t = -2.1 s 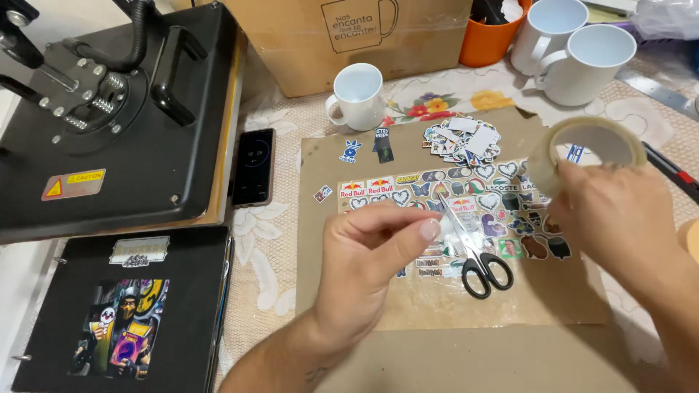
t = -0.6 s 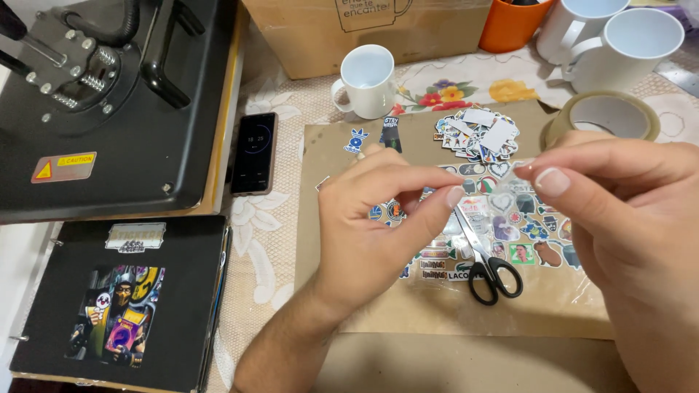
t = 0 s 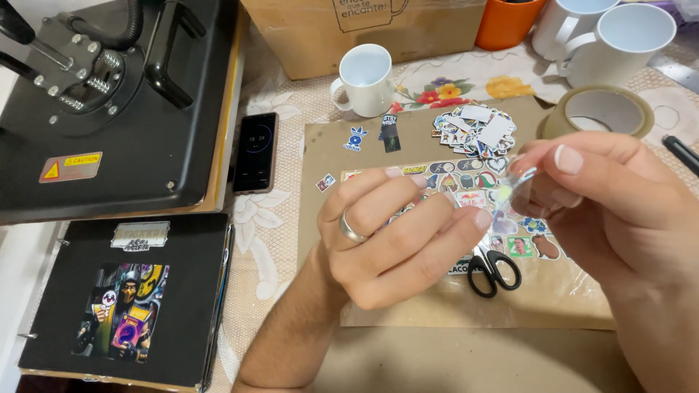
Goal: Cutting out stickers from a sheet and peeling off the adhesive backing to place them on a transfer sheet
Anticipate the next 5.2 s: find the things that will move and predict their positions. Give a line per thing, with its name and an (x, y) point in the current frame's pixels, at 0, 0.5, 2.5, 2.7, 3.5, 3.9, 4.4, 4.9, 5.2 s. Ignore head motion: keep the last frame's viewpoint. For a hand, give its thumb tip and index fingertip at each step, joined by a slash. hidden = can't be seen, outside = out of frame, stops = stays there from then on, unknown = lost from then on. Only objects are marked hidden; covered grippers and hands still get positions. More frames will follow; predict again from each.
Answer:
strip of clear tape: (507, 194) (512, 170) (481, 225) (486, 227) (502, 232) (475, 261) (465, 242) (455, 222) (462, 215)
left hand: (466, 215)/(480, 215) (458, 192)/(486, 178) (468, 219)/(461, 216) (470, 222)/(465, 219) (423, 245)/(438, 247) (430, 267)/(451, 264) (432, 249)/(428, 239) (431, 226)/(418, 186) (442, 226)/(449, 198)
right hand: (559, 158)/(520, 169) (608, 170)/(554, 155) unknown

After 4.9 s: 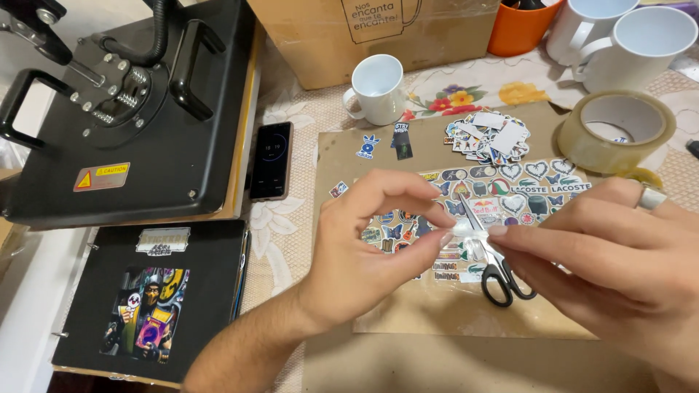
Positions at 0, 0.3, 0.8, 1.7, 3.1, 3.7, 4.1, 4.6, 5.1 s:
black-handled scissors: (490, 255) (490, 255) (490, 255) (490, 255) (490, 255) (491, 255) (511, 267) (521, 303) (525, 295)
strip of clear tape: (470, 231) (477, 225) (474, 218) (469, 207) (455, 225) (431, 270) (455, 264) (481, 284) (484, 287)
left hand: (445, 235)/(432, 197) (456, 236)/(463, 208) (442, 226)/(459, 209) (434, 194)/(433, 199) (446, 216)/(454, 207) (422, 270)/(426, 260) (437, 260)/(434, 265) (463, 273)/(460, 281) (467, 274)/(462, 279)
right hand: (508, 249)/(497, 225) (506, 247)/(501, 221) (521, 230)/(498, 211) (499, 223)/(496, 211) (467, 242)/(455, 235) (502, 284)/(500, 250) (519, 299)/(508, 255) (500, 354)/(504, 312) (501, 331)/(509, 306)

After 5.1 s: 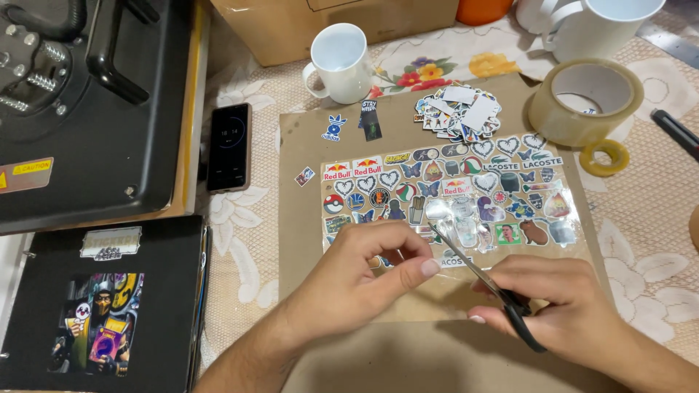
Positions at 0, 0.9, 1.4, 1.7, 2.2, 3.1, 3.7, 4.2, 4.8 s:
black-handled scissors: (495, 289) (498, 261) (649, 255) (616, 230) stops
strip of clear tape: (453, 277) (450, 227) hidden hidden hidden hidden hidden hidden hidden
blue rectangular picture sticker: hidden hidden hidden hidden (449, 93) (423, 224) (437, 251) (490, 263) (409, 170)
narrow red lettered sticker: hidden hidden hidden hidden hidden (400, 257) (409, 263) (339, 151) (338, 136)
left hand: (435, 265)/(430, 269) (429, 240)/(435, 210) (337, 236)/(330, 213) (326, 234)/(319, 213) (328, 237)/(325, 219) (354, 246)/(325, 177) (398, 274)/(350, 181) (337, 159)/(299, 100) (333, 145)/(292, 89)
right hand: (472, 317)/(480, 290) (512, 283)/(502, 244) (629, 275)/(642, 243) (455, 150)/(451, 137) (444, 102)/(449, 87) (425, 276)/(412, 261) (441, 274)/(430, 270) (496, 293)/(506, 280) (369, 136)/(376, 129)

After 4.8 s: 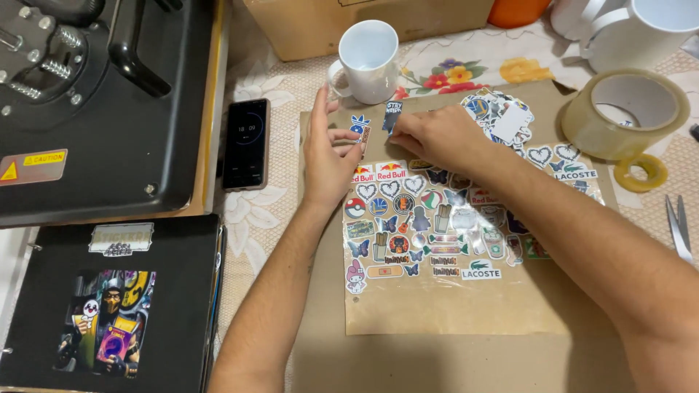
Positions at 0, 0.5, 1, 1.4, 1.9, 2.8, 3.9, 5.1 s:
blue rectangular picture sticker: (447, 177) (401, 125) stops
narrow red lettered sticker: (364, 138) (385, 137) (383, 144) stops
black pirate skull sticker: hidden hidden (516, 119) (522, 115) (471, 164) (387, 122) stops
left hand: (357, 147)/(320, 87) (374, 144)/(354, 81) (355, 136)/(329, 92) (345, 136)/(305, 97) (346, 137)/(306, 97) (335, 131)/(290, 94) stops
right hand: (396, 139)/(405, 132) (469, 87)/(468, 85) (504, 142)/(512, 105) (526, 110)/(535, 99) (483, 198)/(474, 195) (529, 122)/(522, 112) (402, 129)/(395, 128) (525, 97)/(530, 88)

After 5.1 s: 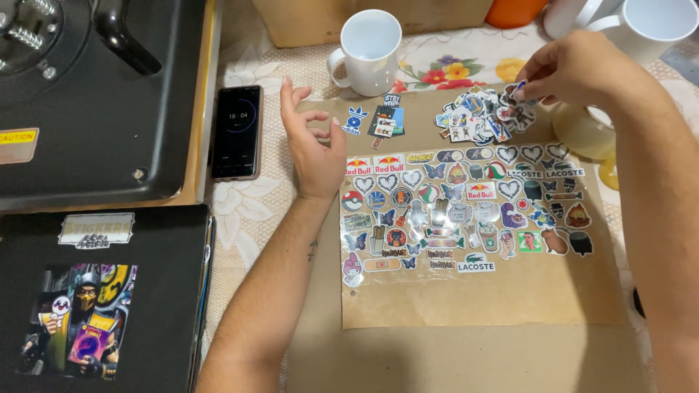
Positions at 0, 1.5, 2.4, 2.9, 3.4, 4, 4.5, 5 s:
strip of clear tape: hidden hidden hidden (417, 61) (462, 170) outside outside outside
dark cartoon character sticker: (513, 104) (435, 139) hidden hidden (372, 147) stops
blue and yellow MTV sticker: hidden (471, 152) (479, 170) (469, 360) stops
small light blue cartoon sticker: hidden hidden (476, 177) (495, 211) (519, 242) (563, 274) (551, 275) (540, 275)
left hand: (331, 122)/(287, 82) (425, 147)/(357, 68) (471, 177)/(401, 76) (486, 205)/(417, 80) (500, 239)/(409, 119) outside/(572, 388) outside/(589, 383) outside/(567, 327)
right hand: (518, 97)/(522, 88) (477, 159)/(483, 151) (490, 182)/(492, 173) (478, 309)/(460, 302) (529, 232)/(536, 220) (585, 330)/(535, 286) (580, 336)/(536, 284) (567, 336)/(542, 292)

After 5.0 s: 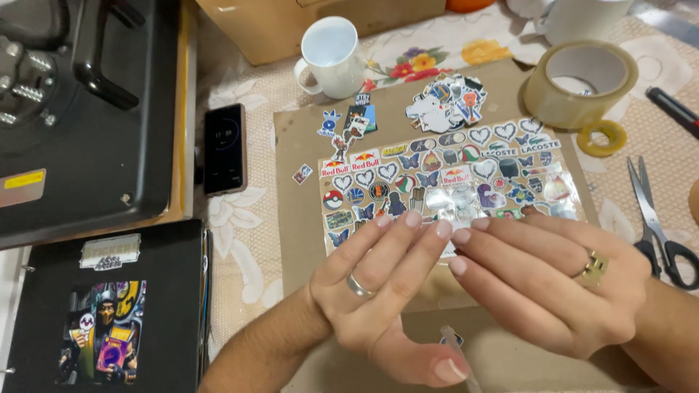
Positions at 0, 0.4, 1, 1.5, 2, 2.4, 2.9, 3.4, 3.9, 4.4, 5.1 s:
small light blue cartoon sticker: (450, 247) (451, 246) (431, 240) (412, 255) (406, 247) (535, 184) (484, 253) (494, 256) (501, 248) stops
left hand: (451, 389)/(455, 289) (433, 250)/(309, 208) (425, 245)/(360, 143) (371, 242)/(341, 181) (375, 255)/(366, 199) (366, 250)/(347, 196) (370, 251)/(355, 200) (370, 253)/(354, 201) (373, 254)/(354, 201) stops
right hand: (484, 302)/(462, 263) (476, 260)/(477, 249) (440, 241)/(449, 235) (418, 255)/(427, 272) (413, 248)/(428, 266) (535, 191)/(535, 193) (498, 253)/(497, 267) (510, 256)/(509, 270) (516, 247)/(537, 268) (518, 244)/(536, 264) (519, 250)/(525, 258)

